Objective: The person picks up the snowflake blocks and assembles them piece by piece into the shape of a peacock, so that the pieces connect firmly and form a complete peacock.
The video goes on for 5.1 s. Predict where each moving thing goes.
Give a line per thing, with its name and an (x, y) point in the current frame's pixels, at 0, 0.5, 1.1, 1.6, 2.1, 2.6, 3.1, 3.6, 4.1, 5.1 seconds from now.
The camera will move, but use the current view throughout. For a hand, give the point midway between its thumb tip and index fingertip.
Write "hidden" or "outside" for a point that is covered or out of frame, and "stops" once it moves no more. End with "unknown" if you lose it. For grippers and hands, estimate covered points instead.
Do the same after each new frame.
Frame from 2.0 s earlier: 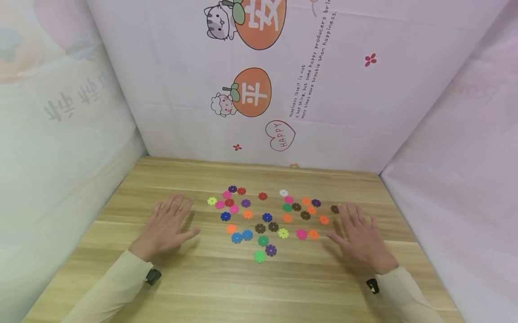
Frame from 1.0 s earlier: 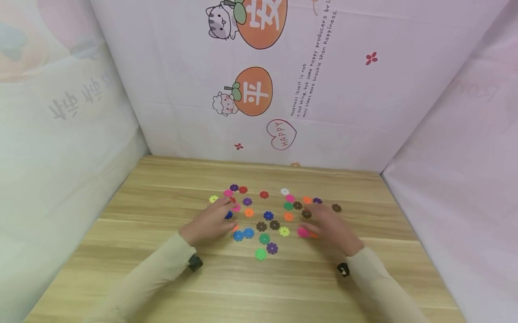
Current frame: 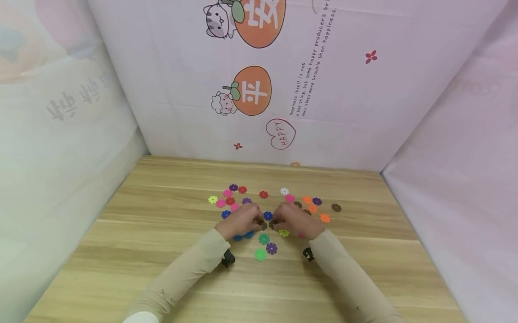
brown snowflake block: (262, 225) (262, 224) (255, 212) (253, 211) (254, 211) (254, 213) (236, 202) (236, 202) (240, 205) (250, 208)
brown snowflake block: (274, 224) (272, 220) (267, 210) (263, 210) (262, 210) (262, 211) (243, 198) (242, 197) (246, 199) (255, 200)
light blue snowflake block: (248, 234) (248, 234) (248, 234) (248, 234) (248, 234) (248, 234) (248, 234) (248, 233) (256, 225) (261, 206)
left hand: (268, 228) (266, 223) (258, 212) (255, 210) (256, 211) (256, 213) (240, 201) (240, 202) (244, 205) (253, 207)
right hand: (278, 227) (278, 222) (275, 212) (272, 212) (270, 213) (267, 215) (258, 225) (252, 236) (261, 226) (269, 206)

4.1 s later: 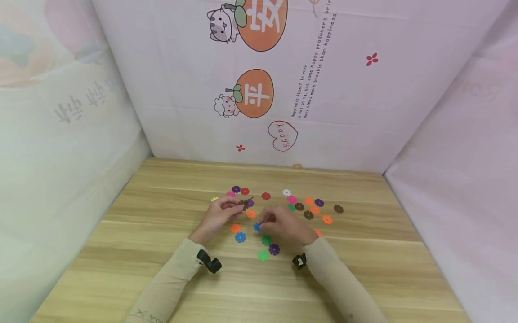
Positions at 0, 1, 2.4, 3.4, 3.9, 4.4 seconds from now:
brown snowflake block: (243, 205) (253, 208) (246, 209) (247, 210) (249, 210) (251, 213)
light blue snowflake block: (258, 226) (263, 206) (249, 204) stops
teal green snowflake block: (266, 240) (266, 240) (265, 240) (263, 206) (259, 204) (256, 208)
left hand: (247, 205) (255, 208) (251, 209) (254, 210) (255, 209) (257, 214)
right hand: (263, 227) (271, 207) (270, 242) (270, 208) (267, 205) (264, 208)

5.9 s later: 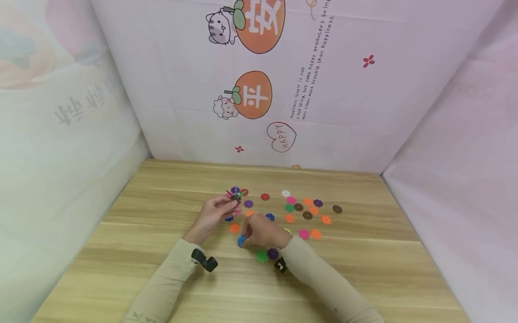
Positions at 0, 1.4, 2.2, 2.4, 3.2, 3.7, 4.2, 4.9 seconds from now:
light blue snowflake block: (241, 241) (249, 196) (248, 200) (249, 198) (245, 193) stops
dark blue snowflake block: (270, 217) (270, 217) (270, 217) (270, 217) (269, 217) (265, 208) (253, 202) (246, 199)
right hand: (247, 243) (254, 199) (253, 203) (254, 201) (272, 221) (273, 210) (262, 202) (254, 203)

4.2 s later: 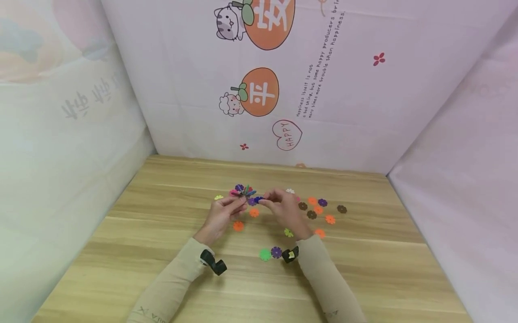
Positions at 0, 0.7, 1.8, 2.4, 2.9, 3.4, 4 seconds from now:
purple snowflake block: (277, 252) (277, 252) (277, 252) (273, 252) (269, 200) (263, 197) (260, 197)
right hand: (267, 201) (259, 201) (282, 255) (281, 251) (277, 204) (270, 201) (267, 201)

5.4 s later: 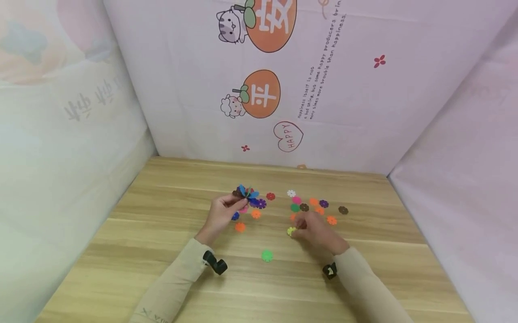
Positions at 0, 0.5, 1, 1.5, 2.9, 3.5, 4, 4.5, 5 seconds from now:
brown snowflake block: (238, 194) (239, 195) (242, 197) (241, 199) (227, 191) (242, 198) stops
teal green snowflake block: hidden hidden hidden hidden (239, 188) (255, 197) (256, 200) (253, 202) (255, 205)
light blue snowflake block: (253, 195) (255, 198) (258, 198) (256, 202) (241, 194) (257, 204) (259, 206) (256, 207) (256, 210)
dark blue snowflake block: (254, 202) (256, 204) (258, 206) (258, 208) (240, 198) (256, 209) (257, 211) (254, 212) hidden
purple snowflake block: (261, 204) (263, 207) (264, 208) (264, 211) (245, 201) (260, 211) (261, 213) (258, 214) (257, 217)
yellow snowflake block: (291, 231) (276, 194) (268, 195) (264, 199) (249, 191) (265, 202) (267, 205) (264, 207) (265, 210)
orange snowflake block: (240, 227) (240, 227) (240, 227) (240, 227) hidden (267, 191) (265, 194) (258, 196) (261, 200)
left hand: (253, 201) (255, 203) (256, 204) (257, 205) (240, 198) (254, 205) (257, 207) stops
right hand: (297, 231) (284, 195) (276, 196) (271, 200) (262, 213) (272, 190) (270, 194) (264, 196) (267, 200)

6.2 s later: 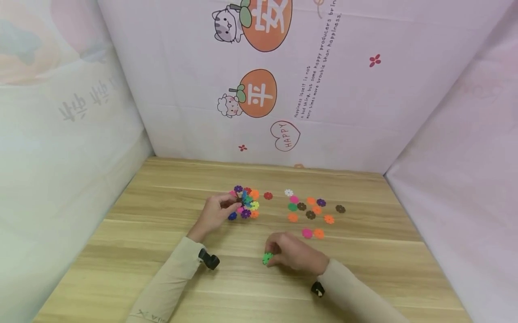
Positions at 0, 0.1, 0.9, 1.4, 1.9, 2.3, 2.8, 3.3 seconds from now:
teal green snowflake block: (248, 198) (248, 199) (256, 208) (257, 207) (248, 201) (222, 187) (223, 187) (240, 195)
purple snowflake block: (246, 214) (247, 214) (248, 217) (249, 218) (243, 215) (220, 203) (221, 202) (233, 210)
yellow snowflake block: (254, 205) (255, 207) (259, 214) (261, 215) (254, 210) (228, 195) (229, 195) (243, 204)
orange snowflake block: (254, 195) (256, 196) (262, 206) (265, 206) (256, 200) (230, 184) (229, 184) (248, 194)
bright green snowflake block: (267, 258) (266, 251) (261, 195) (259, 197) (250, 192) (222, 178) (222, 178) (243, 187)
dark blue snowflake block: (232, 216) (232, 216) (232, 216) (232, 216) (232, 216) (232, 216) (232, 217) (259, 192)
left hand: (247, 205) (247, 206) (251, 208) (253, 208) (245, 202) (220, 192) (220, 191) (238, 201)
right hand: (272, 258) (272, 249) (269, 195) (266, 196) (258, 190) (243, 203) (236, 217) (265, 194)

